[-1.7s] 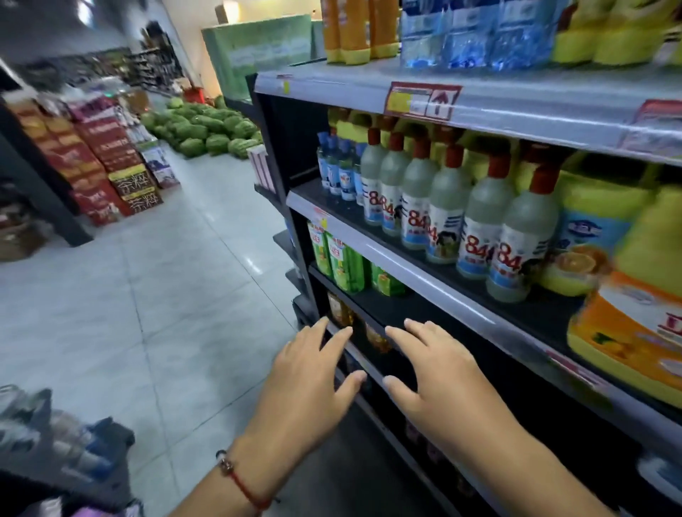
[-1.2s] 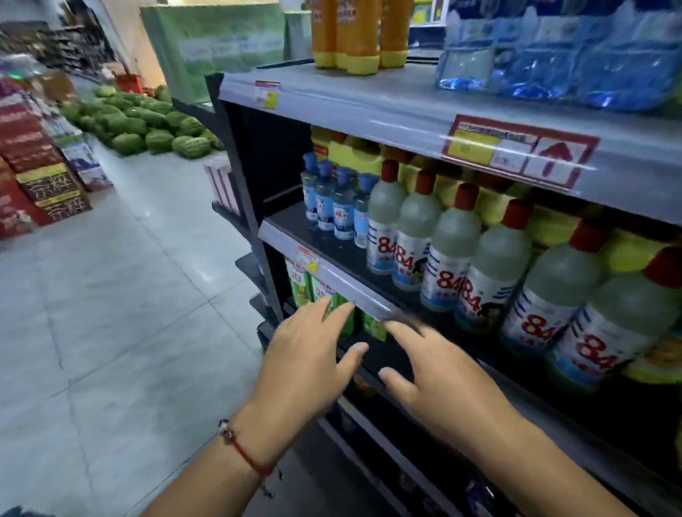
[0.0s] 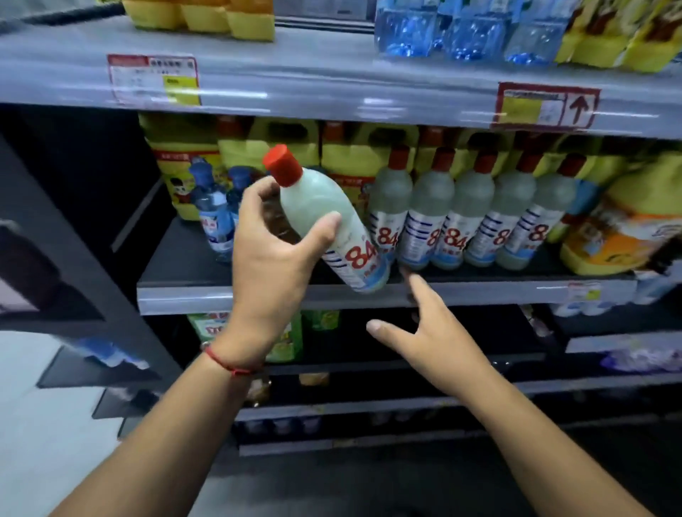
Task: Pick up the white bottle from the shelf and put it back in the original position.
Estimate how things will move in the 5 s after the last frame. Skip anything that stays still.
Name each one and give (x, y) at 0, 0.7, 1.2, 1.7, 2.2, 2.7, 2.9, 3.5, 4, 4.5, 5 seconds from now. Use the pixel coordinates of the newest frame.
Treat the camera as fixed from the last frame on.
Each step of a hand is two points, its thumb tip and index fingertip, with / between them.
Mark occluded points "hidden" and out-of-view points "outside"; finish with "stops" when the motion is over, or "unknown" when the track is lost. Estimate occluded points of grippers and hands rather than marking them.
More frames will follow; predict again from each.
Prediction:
white 84 disinfectant bottle with red cap: (330, 222) (328, 453) (451, 447) outside outside outside outside outside outside outside outside
left hand: (335, 216)/(297, 187) (302, 387)/(347, 417) (448, 411)/(444, 394) outside outside outside outside outside outside outside outside
right hand: (363, 321)/(399, 263) (313, 512)/(336, 453) (457, 512)/(452, 459) outside outside outside outside outside outside outside outside

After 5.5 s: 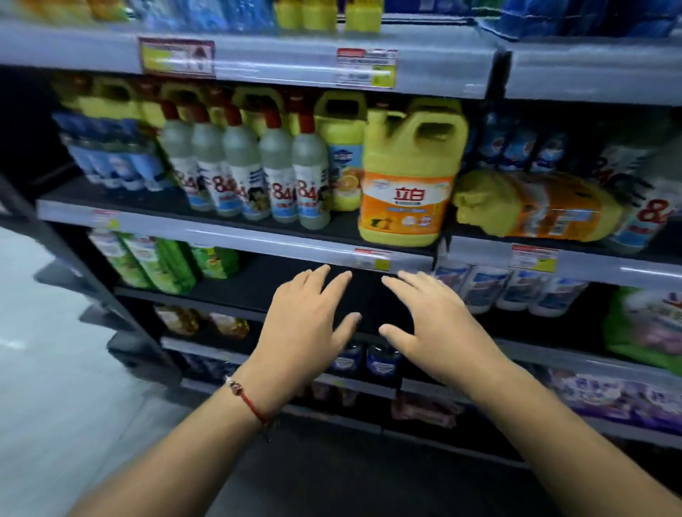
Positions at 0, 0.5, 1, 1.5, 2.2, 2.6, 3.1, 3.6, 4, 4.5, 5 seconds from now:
white 84 disinfectant bottle with red cap: (185, 160) (185, 160) (185, 160) (185, 160) (154, 190) (202, 274) (355, 463) outside (653, 414) outside outside
left hand: (356, 316)/(341, 276) (225, 300)/(214, 269) (184, 220)/(170, 198) (194, 176)/(184, 150) (139, 209)/(171, 201) (212, 226)/(256, 277) (382, 473)/(411, 447) outside outside (674, 296)/(672, 243) (664, 277)/(635, 240)
right hand: (377, 321)/(381, 267) (240, 299)/(246, 250) (198, 239)/(202, 203) (202, 226)/(218, 195) (138, 246)/(172, 216) (168, 316)/(216, 301) (305, 504)/(360, 488) outside (564, 446)/(618, 426) (645, 327)/(670, 317) outside

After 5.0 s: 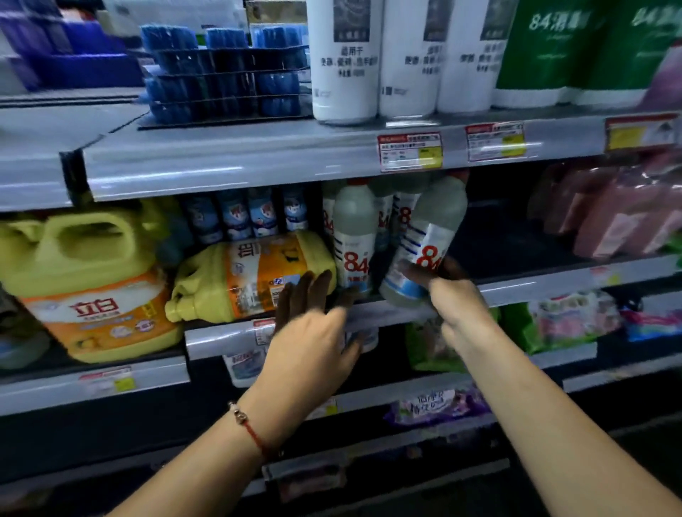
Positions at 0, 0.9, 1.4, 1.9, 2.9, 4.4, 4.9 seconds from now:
white 84 disinfectant bottle with red cap: (426, 240) (395, 238) stops
left hand: (360, 333)/(348, 294) (346, 346)/(323, 299) (192, 429)/(168, 386) outside outside outside unknown
right hand: (398, 266)/(408, 257) (390, 309)/(421, 255) (213, 423)/(222, 355) outside outside outside outside

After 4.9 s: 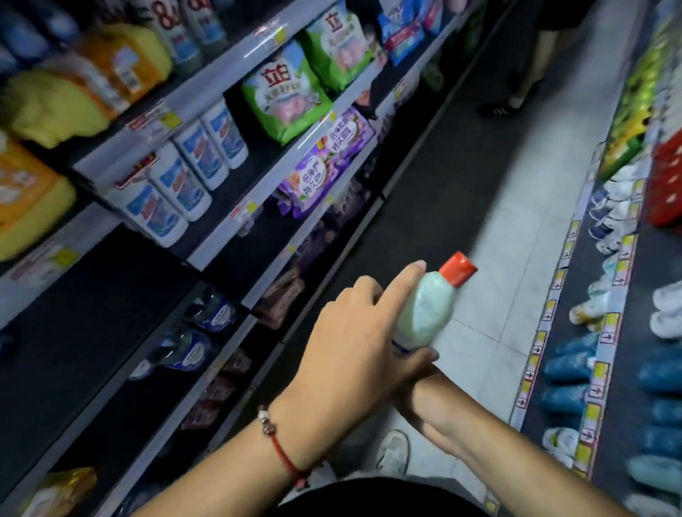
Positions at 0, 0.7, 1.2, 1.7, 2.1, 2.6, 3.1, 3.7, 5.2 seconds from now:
white 84 disinfectant bottle with red cap: (424, 311) (364, 130) (313, 30) outside outside outside stops
left hand: (437, 355)/(421, 254) (363, 114)/(352, 93) (311, 28)/outside (263, 59)/(237, 27) (269, 63)/(237, 52) (259, 87)/(220, 91) (179, 253)/(123, 265) outside outside
right hand: (365, 357)/(356, 341) (358, 160)/(380, 146) (317, 57)/(319, 55) outside (222, 3)/outside (264, 69)/(234, 32) (208, 235)/(143, 203) (50, 382)/outside outside

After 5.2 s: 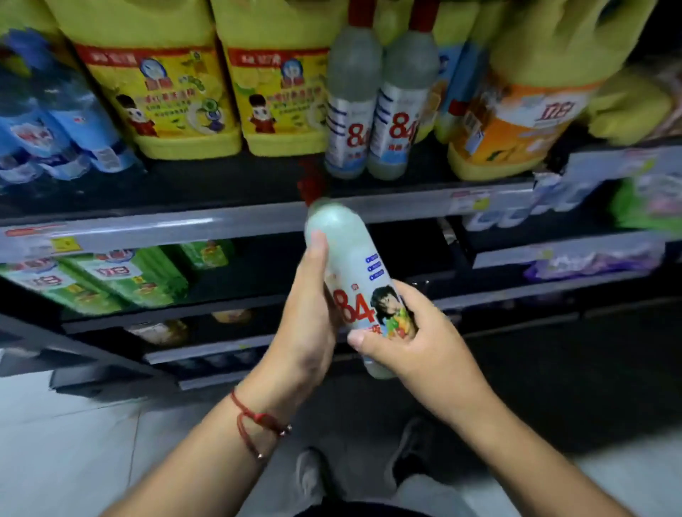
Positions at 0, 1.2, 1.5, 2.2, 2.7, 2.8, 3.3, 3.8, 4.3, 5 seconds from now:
white 84 disinfectant bottle with red cap: (355, 279) outside outside outside outside outside outside stops
left hand: (325, 227)/(360, 250) outside outside outside outside outside outside outside (668, 285)/(640, 239) (503, 265)/(461, 224)
right hand: (349, 343)/(359, 292) outside outside outside outside outside outside outside outside (552, 285)/(518, 220)

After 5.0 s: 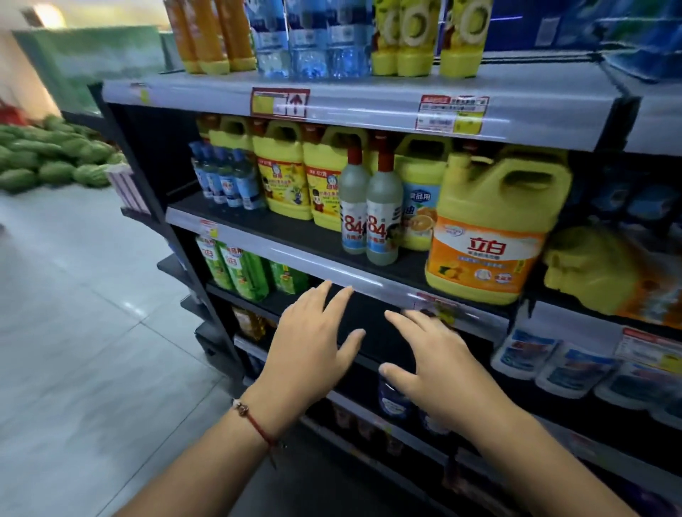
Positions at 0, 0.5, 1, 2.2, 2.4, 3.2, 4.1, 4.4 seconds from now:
white 84 disinfectant bottle with red cap: (355, 198) (355, 198) (329, 196) outside outside hidden outside outside
left hand: (361, 329)/(345, 285) (350, 238)/(331, 207) (336, 229)/(329, 206) outside unknown
right hand: (377, 358)/(384, 300) (353, 306)/(361, 271) (325, 294)/(349, 274) outside outside unknown

